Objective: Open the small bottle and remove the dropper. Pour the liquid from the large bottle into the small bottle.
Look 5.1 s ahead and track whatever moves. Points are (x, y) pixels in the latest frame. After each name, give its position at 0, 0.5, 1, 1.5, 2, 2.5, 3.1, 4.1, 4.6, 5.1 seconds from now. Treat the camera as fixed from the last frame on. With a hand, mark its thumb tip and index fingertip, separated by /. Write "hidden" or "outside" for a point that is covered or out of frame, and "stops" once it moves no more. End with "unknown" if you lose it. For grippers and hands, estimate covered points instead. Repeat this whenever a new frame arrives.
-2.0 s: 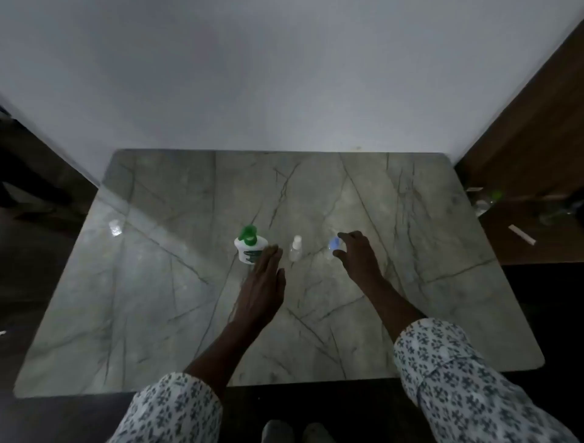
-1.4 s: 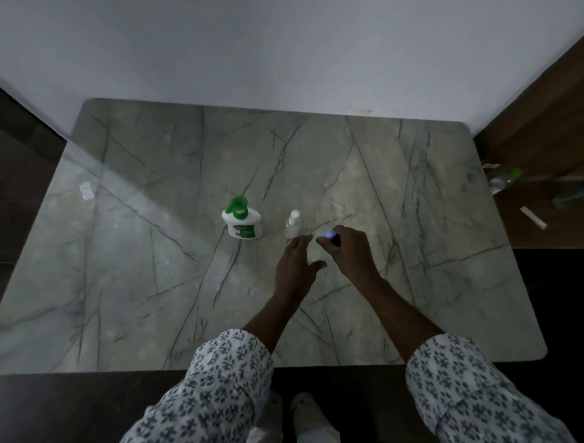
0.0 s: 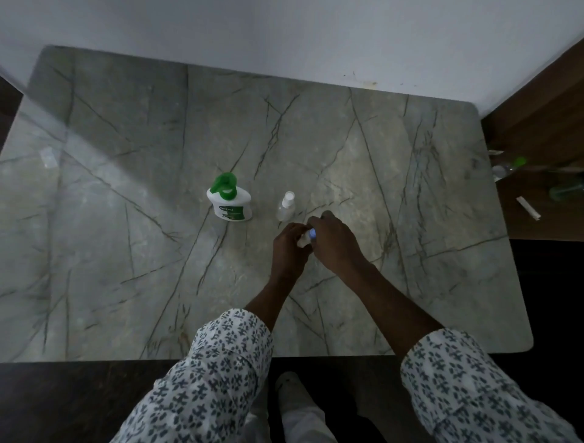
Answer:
small clear bottle: (306, 240) (307, 239) (298, 249) (301, 251) (306, 249) (299, 244) (416, 286) (366, 251) (341, 234) (338, 223)
blue dropper cap with thin tube: (312, 233) (324, 232) (370, 273) (368, 272) (366, 271) (366, 271) hidden (324, 223) (334, 222) (331, 225)
left hand: (313, 243)/(312, 230) (318, 245)/(311, 231) (312, 256)/(305, 235) (310, 261)/(299, 231) (291, 254)/(296, 241) (238, 206)/(215, 162) (239, 211)/(230, 187) stops
right hand: (311, 232)/(312, 224) (324, 228)/(322, 219) (363, 258)/(369, 258) (328, 261)/(347, 247) (301, 256)/(306, 238) (295, 250)/(297, 233) (402, 292)/(419, 289) (336, 234)/(325, 233) (335, 240)/(345, 217) (325, 228)/(342, 214)

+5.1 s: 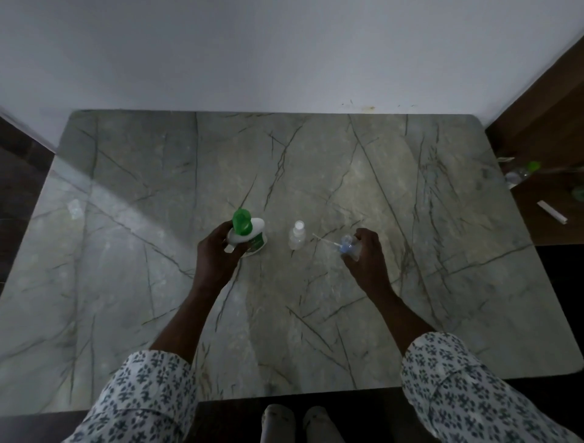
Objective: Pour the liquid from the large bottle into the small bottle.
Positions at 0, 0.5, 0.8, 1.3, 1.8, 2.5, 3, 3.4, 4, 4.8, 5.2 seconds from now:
white pump bottle with green top: (247, 233) (244, 241) (240, 259) (244, 266) (247, 270) (248, 270) (254, 272) (260, 272) (263, 277) stops
small clear bottle: (350, 247) (310, 269) (298, 268) (273, 270) (268, 267) (271, 268) (276, 269) (282, 270) (283, 274) (282, 269) (281, 268)
left hand: (248, 245)/(239, 222) (252, 250)/(238, 233) (257, 265)/(233, 249) (242, 239)/(256, 248) (231, 227)/(237, 226) (240, 221)/(246, 216) (236, 240)/(259, 250) (246, 233)/(264, 252) (253, 243)/(265, 258) stops
right hand: (339, 253)/(354, 237) (302, 275)/(308, 259) (289, 277)/(294, 259) (265, 279)/(269, 259) (261, 278)/(266, 256) (266, 279)/(272, 251) (272, 278)/(279, 256) (278, 276)/(284, 254) (280, 283)/(286, 260) (277, 279)/(281, 256) (274, 278)/(278, 254)

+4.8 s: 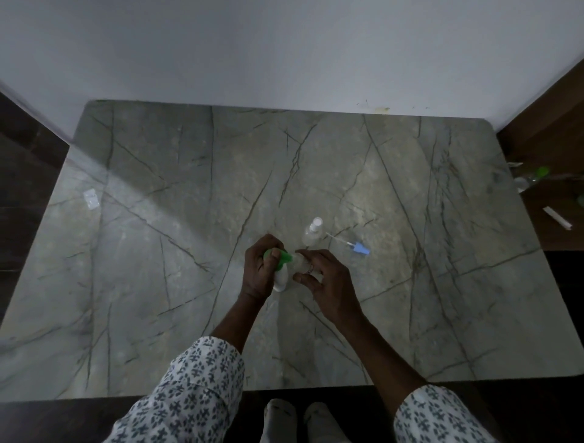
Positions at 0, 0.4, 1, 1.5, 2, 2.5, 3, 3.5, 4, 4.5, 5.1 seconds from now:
white pump bottle with green top: (280, 272) (280, 272) (280, 272) (280, 272) (282, 270) (278, 263) (275, 256) (275, 249) stops
small clear bottle: (301, 264) (300, 263) (304, 262) (304, 262) (307, 258) (313, 257) (320, 246) (319, 240) stops
left hand: (278, 241)/(283, 253) (277, 239)/(284, 252) (280, 244)/(284, 253) (280, 241)/(285, 254) (283, 237)/(287, 251) (287, 228)/(285, 251) (299, 210)/(302, 234) (299, 201)/(301, 227) (302, 200)/(302, 228) (303, 195)/(297, 223) (305, 196)/(309, 223)
right hand: (296, 273)/(300, 251) (293, 272)/(297, 249) (304, 275)/(305, 246) (304, 274)/(304, 245) (305, 271)/(306, 242) (305, 270)/(309, 242) (306, 261)/(315, 230) (305, 254)/(316, 224) (307, 250)/(318, 220) stops

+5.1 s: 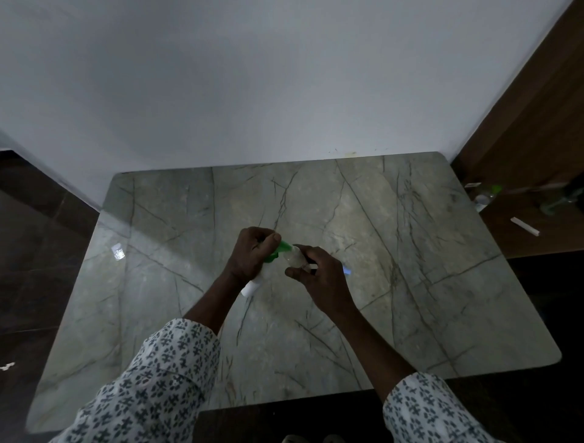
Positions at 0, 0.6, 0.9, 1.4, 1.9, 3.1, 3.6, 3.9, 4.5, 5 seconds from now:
white pump bottle with green top: (260, 269) (252, 269) (252, 270) (251, 269) (252, 267) (261, 253) (263, 237) (259, 239) (259, 235) (253, 234)
small clear bottle: (296, 258) (300, 261) (300, 260) (297, 260) (296, 258) (302, 239) (311, 221) (306, 225) (304, 226) (310, 226)
left hand: (278, 230)/(283, 249) (280, 234)/(273, 255) (281, 233)/(277, 252) (280, 231)/(273, 253) (278, 229)/(271, 249) (291, 201)/(282, 228) (298, 176)/(287, 210) (292, 184)/(284, 213) (292, 182)/(280, 208) (292, 189)/(274, 212)
right hand: (287, 269)/(295, 245) (289, 272)/(298, 246) (289, 271)/(298, 245) (285, 272)/(295, 245) (285, 268)/(295, 242) (299, 251)/(303, 229) (315, 222)/(305, 207) (310, 228)/(300, 212) stops

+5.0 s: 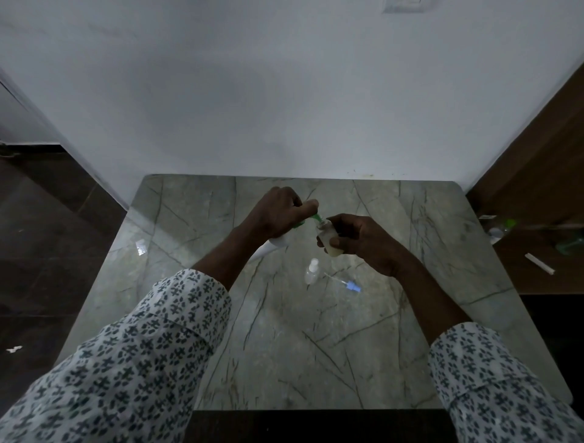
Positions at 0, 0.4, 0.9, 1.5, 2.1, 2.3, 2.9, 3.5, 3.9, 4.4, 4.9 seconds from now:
white pump bottle with green top: (276, 240) (279, 236) (280, 222) (284, 222) (282, 227) (280, 229) (280, 229) (282, 225) (282, 221) (284, 216) (286, 213)
small clear bottle: (329, 238) (330, 235) (330, 225) (332, 225) (329, 228) (327, 232) (327, 230) (328, 225) (330, 218) (329, 216) (333, 211)
left hand: (317, 203)/(297, 222) (319, 195)/(296, 216) (325, 177)/(299, 202) (327, 178)/(296, 203) (325, 181)/(298, 207) (321, 186)/(293, 205) (321, 186)/(296, 205) (323, 179)/(300, 202) (326, 171)/(299, 197) (325, 168)/(300, 195) (329, 159)/(304, 186)
right hand: (332, 240)/(323, 225) (333, 236)/(323, 221) (334, 223)/(322, 211) (337, 223)/(322, 210) (334, 225)/(319, 212) (331, 230)/(317, 215) (332, 228)/(318, 213) (333, 223)/(318, 209) (334, 215)/(320, 202) (333, 213)/(320, 201) (336, 203)/(322, 195)

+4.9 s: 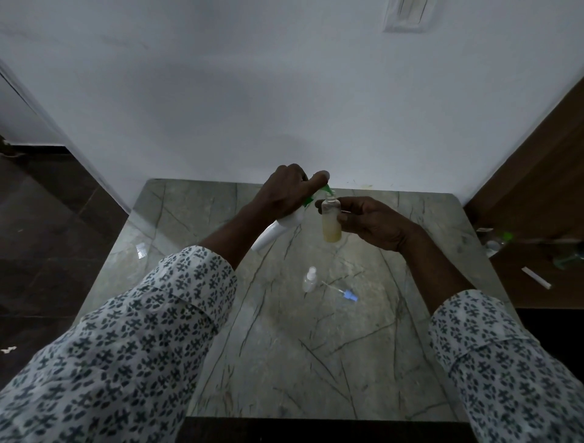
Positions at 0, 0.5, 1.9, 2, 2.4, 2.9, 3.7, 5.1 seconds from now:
white pump bottle with green top: (285, 222) (284, 226) (284, 234) (284, 237) (288, 235) (283, 246) (284, 292) (274, 277)
small clear bottle: (331, 221) (330, 225) (325, 230) (324, 227) (318, 226) (321, 236) (333, 296) (328, 301)
left hand: (328, 171)/(304, 196) (329, 179)/(304, 204) (325, 185)/(304, 212) (322, 183)/(305, 213) (300, 174)/(300, 208) (285, 197)/(301, 220) (285, 264)/(291, 279) (296, 327)/(292, 309)
right hand: (334, 214)/(321, 205) (336, 222)/(320, 212) (330, 229)/(317, 216) (330, 226)/(317, 213) (324, 225)/(311, 213) (324, 236)/(316, 227) (334, 300)/(329, 289) (329, 307)/(327, 290)

